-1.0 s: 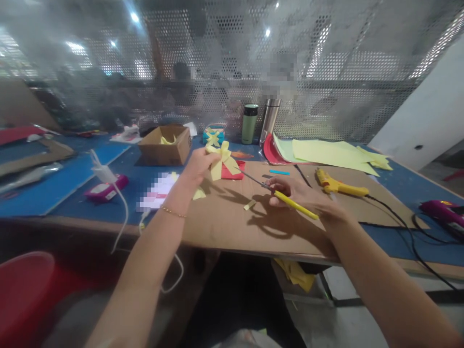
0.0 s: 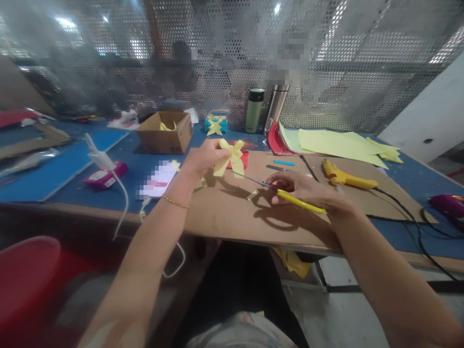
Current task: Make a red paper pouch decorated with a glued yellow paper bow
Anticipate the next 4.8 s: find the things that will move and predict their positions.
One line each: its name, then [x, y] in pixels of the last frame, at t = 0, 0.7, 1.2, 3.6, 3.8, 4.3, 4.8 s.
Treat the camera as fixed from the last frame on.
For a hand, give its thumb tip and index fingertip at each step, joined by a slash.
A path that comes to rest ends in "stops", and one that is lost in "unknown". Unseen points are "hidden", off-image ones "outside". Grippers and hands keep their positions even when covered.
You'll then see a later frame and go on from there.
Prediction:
yellow paper bow: [232, 157] [233, 157] [233, 157] [227, 148] [229, 149] stops
scissors with yellow and red handles: [277, 190] [277, 192] [277, 193] [279, 179] stops
left hand: [230, 156]/[229, 156] [230, 158]/[229, 157] [229, 158]/[229, 157] [229, 148]/[226, 146] stops
right hand: [267, 203]/[266, 190] [267, 203]/[267, 192] [267, 202]/[267, 192] [264, 186]/[271, 179] stops

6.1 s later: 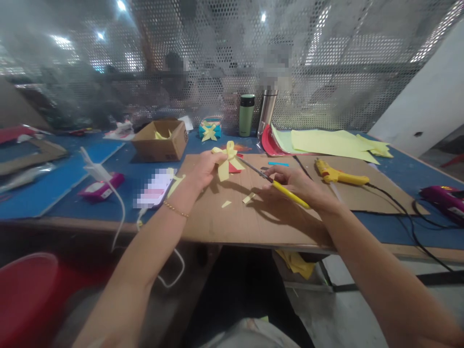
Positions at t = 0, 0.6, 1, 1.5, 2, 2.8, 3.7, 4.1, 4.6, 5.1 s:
yellow paper bow: [228, 159] [226, 158] [222, 154] [226, 156] [227, 156] [229, 159] [225, 156] [236, 163] [251, 172] [250, 171]
scissors with yellow and red handles: [273, 182] [272, 182] [274, 179] [273, 181] [273, 181] [272, 182] [272, 182] [278, 173] [274, 165] [275, 168]
right hand: [260, 188]/[266, 184] [259, 189]/[263, 183] [260, 188]/[266, 183] [260, 190]/[265, 184] [259, 191]/[264, 184] [258, 191]/[264, 185] [259, 189]/[266, 185] [262, 180]/[268, 173] [258, 176]/[257, 165] [262, 180]/[257, 166]

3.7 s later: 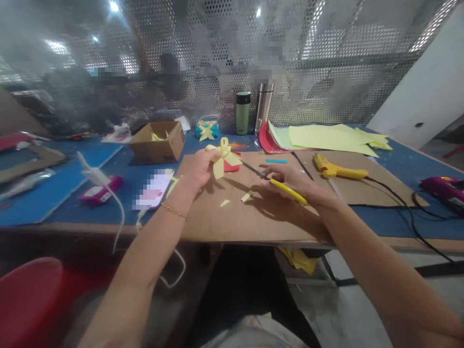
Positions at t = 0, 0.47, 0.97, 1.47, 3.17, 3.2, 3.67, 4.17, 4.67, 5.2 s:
yellow paper bow: [222, 156] [233, 162] [248, 171] [247, 170] [224, 164] [224, 164] [225, 165] [224, 162] [214, 155] [210, 145]
scissors with yellow and red handles: [270, 180] [275, 171] [270, 163] [272, 166] [269, 193] [269, 193] [269, 194] [271, 197] [276, 175] [265, 203]
right hand: [256, 187]/[264, 183] [259, 178]/[266, 171] [255, 174]/[254, 163] [259, 178]/[254, 164] [257, 203]/[259, 195] [257, 204]/[259, 195] [258, 205]/[259, 197] [259, 208]/[259, 199] [258, 179]/[267, 179] [260, 197]/[245, 198]

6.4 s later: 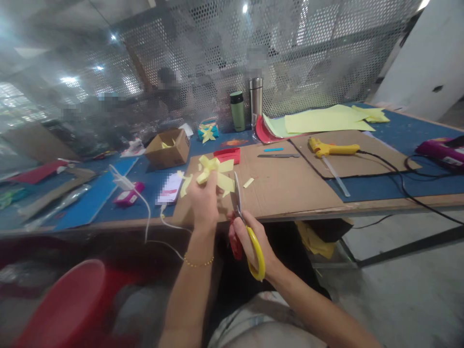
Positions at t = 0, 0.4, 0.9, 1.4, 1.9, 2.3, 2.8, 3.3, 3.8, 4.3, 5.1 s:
yellow paper bow: [215, 171] [213, 173] [212, 174] [213, 173] [211, 172] [214, 175] [222, 169] [220, 159] [226, 159] [227, 168] [227, 168]
scissors with yellow and red handles: [242, 224] [242, 223] [243, 225] [240, 226] [245, 225] [282, 170] [276, 171] [274, 163] stops
red paper pouch: [228, 157] [228, 157] [228, 157] [228, 157] [228, 157] [228, 157] [228, 157] [228, 157] [228, 157] [226, 154] [234, 140]
left hand: [217, 168]/[214, 175] [218, 171]/[215, 176] [215, 172]/[211, 176] [217, 173]/[215, 177] [216, 171]/[212, 174] [217, 181]/[213, 179] [221, 176]/[223, 171] [220, 164]/[218, 158] [224, 166]/[226, 161] [216, 159]/[211, 156] [228, 149]/[225, 144]
right hand: [231, 218]/[226, 222] [231, 217]/[227, 221] [233, 217]/[231, 222] [231, 220]/[227, 225] [236, 217]/[233, 221] [273, 176]/[274, 169] [269, 162]/[271, 162] [236, 170]/[244, 176] [250, 140]/[253, 147] [241, 151]/[240, 155] [244, 131]/[246, 132]

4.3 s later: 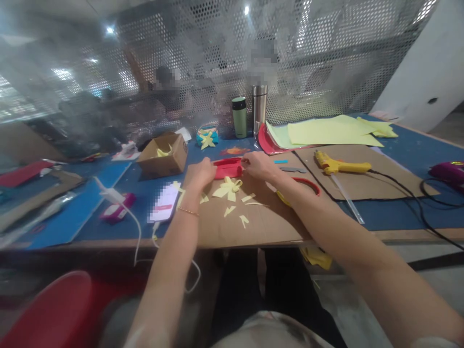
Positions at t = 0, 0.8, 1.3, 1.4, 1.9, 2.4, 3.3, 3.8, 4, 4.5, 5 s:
red paper pouch: [228, 169] [238, 159] [239, 160] [239, 159] [238, 160] [240, 157] [238, 153] [241, 152] stops
left hand: [216, 170]/[211, 166] [230, 163]/[227, 156] [232, 164]/[230, 157] [232, 165]/[230, 157] [230, 167]/[230, 155] [242, 164]/[240, 157] [239, 171]/[239, 158] [236, 154]/[240, 156] [237, 156]/[242, 156] [242, 158]/[245, 162] [238, 161]/[243, 158]
right hand: [243, 163]/[242, 166] [249, 143]/[250, 144] [244, 153]/[247, 136] [243, 154]/[241, 139] [247, 150]/[246, 137] [252, 152]/[243, 151] [236, 164]/[236, 163] [240, 162]/[238, 164] [238, 167]/[234, 167] [236, 166]/[241, 173] [239, 165]/[239, 169]

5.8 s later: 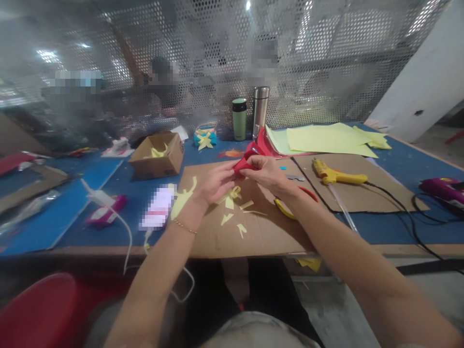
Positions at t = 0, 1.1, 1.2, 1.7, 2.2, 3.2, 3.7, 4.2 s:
red paper pouch: [245, 160] [245, 162] [245, 162] [242, 163] [242, 165] [231, 172] [225, 167] [228, 172]
left hand: [238, 172]/[243, 161] [237, 170]/[241, 161] [236, 170]/[241, 161] [242, 167]/[243, 162] [239, 163]/[242, 166] [237, 171]/[237, 165] [226, 170]/[227, 159] unknown
right hand: [240, 171]/[246, 173] [240, 172]/[240, 167] [240, 171]/[239, 167] [242, 170]/[236, 163] [246, 167]/[238, 165] [236, 185]/[234, 186] [252, 155]/[244, 160] [246, 172]/[238, 176]

